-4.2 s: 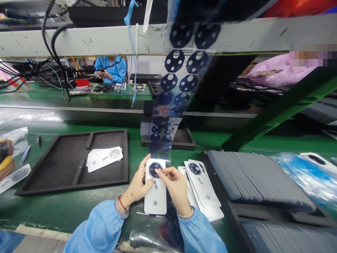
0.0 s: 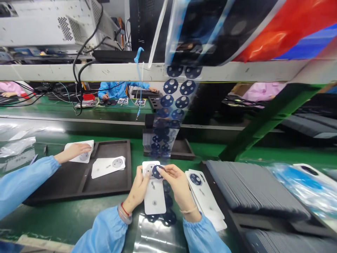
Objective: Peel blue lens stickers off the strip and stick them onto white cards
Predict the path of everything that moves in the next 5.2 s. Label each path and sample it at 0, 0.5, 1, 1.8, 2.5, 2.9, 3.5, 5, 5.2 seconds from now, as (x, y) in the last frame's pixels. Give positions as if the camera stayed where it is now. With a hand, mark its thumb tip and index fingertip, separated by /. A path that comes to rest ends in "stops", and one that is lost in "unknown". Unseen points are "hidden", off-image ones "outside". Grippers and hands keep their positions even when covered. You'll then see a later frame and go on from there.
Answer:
white card: (154, 188) (158, 195) (157, 196) (157, 194) (173, 187) (203, 197) stops
white card: (109, 166) (109, 166) (109, 166) (109, 166) (109, 166) (110, 165) (110, 164) (159, 188) (159, 189)
blue lens sticker: (157, 171) (156, 177) (155, 177) (156, 176) (169, 171) (194, 182) stops
blue lens sticker: (152, 216) (152, 216) (152, 216) (152, 216) (152, 216) (152, 216) (152, 206) (157, 171) (157, 171)
left hand: (150, 171)/(148, 169) (153, 180)/(151, 169) (153, 181)/(152, 169) (155, 177)/(150, 170) (141, 167)/(141, 161) (120, 169)/(113, 157) (121, 166)/(115, 154) (151, 172)/(150, 168) (151, 173)/(150, 169)
right hand: (158, 169)/(163, 170) (156, 175)/(161, 179) (156, 176)/(159, 180) (157, 174)/(163, 167) (175, 178)/(175, 171) (169, 200)/(169, 182) (152, 208)/(148, 201) (158, 173)/(162, 178) (158, 174)/(162, 178)

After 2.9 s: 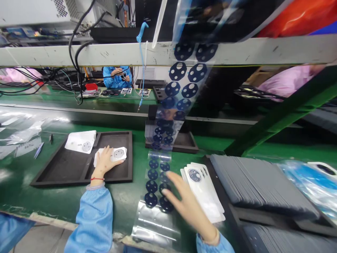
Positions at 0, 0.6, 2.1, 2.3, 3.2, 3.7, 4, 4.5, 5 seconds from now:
white card: (112, 155) (111, 154) (158, 180) (158, 181) stops
blue lens sticker: (151, 200) (150, 195) (156, 164) (157, 164) stops
left hand: (121, 160)/(114, 148) (122, 157)/(116, 145) (151, 163)/(150, 160) (151, 164)/(151, 161) (152, 164)/(152, 161) (152, 164)/(152, 161) (151, 165)/(151, 161) (152, 164)/(152, 161) (154, 166)/(152, 162)
right hand: (168, 190)/(169, 174) (151, 197)/(148, 191) (158, 165)/(162, 170) stops

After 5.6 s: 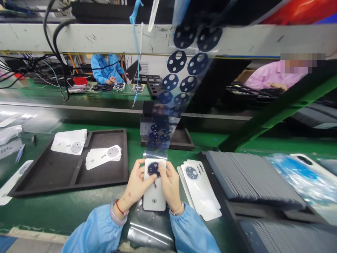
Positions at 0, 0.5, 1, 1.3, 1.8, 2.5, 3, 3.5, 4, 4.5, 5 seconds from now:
white card: (154, 186) (158, 180) (204, 189) stops
white card: (104, 155) (104, 155) (105, 155) (105, 154) (119, 169) (158, 186) stops
blue lens sticker: (154, 169) (156, 165) (197, 173) stops
blue lens sticker: hidden (161, 207) (161, 207) (160, 202) (164, 214) (155, 166) (154, 169) stops
left hand: (158, 174)/(148, 163) (144, 161)/(144, 162) (120, 157)/(111, 142) (121, 154)/(112, 140) (130, 166)/(115, 152) (152, 170)/(150, 160) (153, 174)/(151, 159) stops
right hand: (160, 162)/(157, 167) (161, 162)/(159, 159) (171, 190)/(174, 170) (156, 203)/(153, 189) (163, 213)/(160, 212) (155, 161)/(157, 165) (155, 164)/(157, 168) stops

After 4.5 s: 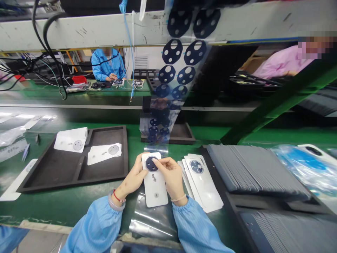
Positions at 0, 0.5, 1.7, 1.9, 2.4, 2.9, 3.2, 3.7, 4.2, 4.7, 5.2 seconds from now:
white card: (155, 180) (155, 180) (153, 183) (151, 177) (197, 177) (205, 182) stops
white card: (105, 153) (105, 153) (105, 153) (105, 153) (105, 153) (102, 156) (102, 156) (103, 156) (100, 162) (159, 178) (160, 181)
blue lens sticker: (152, 164) (152, 164) (152, 166) (148, 162) (193, 162) (198, 166) stops
blue lens sticker: (147, 180) (147, 180) (147, 180) (147, 180) (147, 180) (147, 180) (149, 177) (155, 185) (158, 171) (159, 164) (158, 166)
left hand: (151, 169)/(150, 154) (151, 170)/(150, 154) (156, 169)/(149, 158) (150, 162)/(146, 156) (120, 149)/(113, 139) (117, 152)/(112, 145) (119, 153)/(112, 143) (118, 155)/(109, 147) (113, 147)/(105, 146) (150, 161)/(151, 161) (152, 164)/(155, 162)
right hand: (154, 160)/(157, 163) (154, 160)/(157, 163) (157, 158)/(154, 162) (149, 166)/(149, 156) (192, 157)/(198, 150) (145, 184)/(143, 168) (148, 180)/(145, 175) (152, 191)/(152, 183) (155, 170)/(157, 169) (159, 162)/(163, 166) (157, 164)/(161, 168)

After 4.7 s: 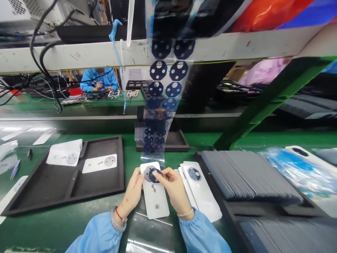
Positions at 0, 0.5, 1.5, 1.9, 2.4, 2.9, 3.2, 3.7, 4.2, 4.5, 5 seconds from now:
white card: (154, 190) (155, 194) (156, 195) (156, 195) (154, 192) (157, 198) (153, 194) (189, 184) (191, 188) stops
white card: (100, 164) (100, 164) (100, 164) (100, 164) (100, 164) (100, 164) (100, 164) (100, 164) (100, 163) (100, 164) (97, 173)
blue lens sticker: (155, 175) (154, 177) (154, 177) (154, 177) (152, 175) (155, 180) (150, 176) (182, 168) (183, 171) stops
left hand: (146, 172)/(148, 171) (148, 175)/(151, 172) (148, 175)/(151, 172) (148, 176)/(151, 173) (152, 177)/(149, 173) (159, 184)/(150, 177) (150, 175)/(146, 174) (116, 159)/(112, 151) (112, 163)/(105, 157) (114, 163)/(105, 155) (108, 158)/(101, 152)
right hand: (154, 172)/(159, 177) (153, 175)/(157, 179) (153, 175)/(157, 179) (152, 175)/(157, 178) (153, 175)/(161, 166) (156, 171)/(157, 171) (151, 179)/(152, 165) (181, 163)/(184, 152) (155, 196)/(151, 179) (158, 191)/(154, 186) (159, 195)/(156, 198)

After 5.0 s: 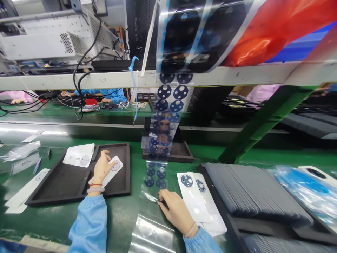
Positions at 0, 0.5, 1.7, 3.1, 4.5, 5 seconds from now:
white card: (107, 174) (142, 179) (159, 197) (159, 195) (159, 194) (160, 199)
blue lens sticker: (162, 200) (165, 182) (157, 181) (161, 180) (156, 180) (157, 182)
left hand: (117, 162)/(111, 155) (132, 162)/(131, 163) (153, 180)/(154, 177) (153, 180)/(153, 175) (156, 183)/(150, 180) (158, 184)/(151, 179)
right hand: (162, 201)/(160, 203) (160, 179)/(164, 180) (156, 180)/(160, 185) (160, 178)/(164, 183) (155, 180)/(169, 174) (160, 178)/(156, 178)

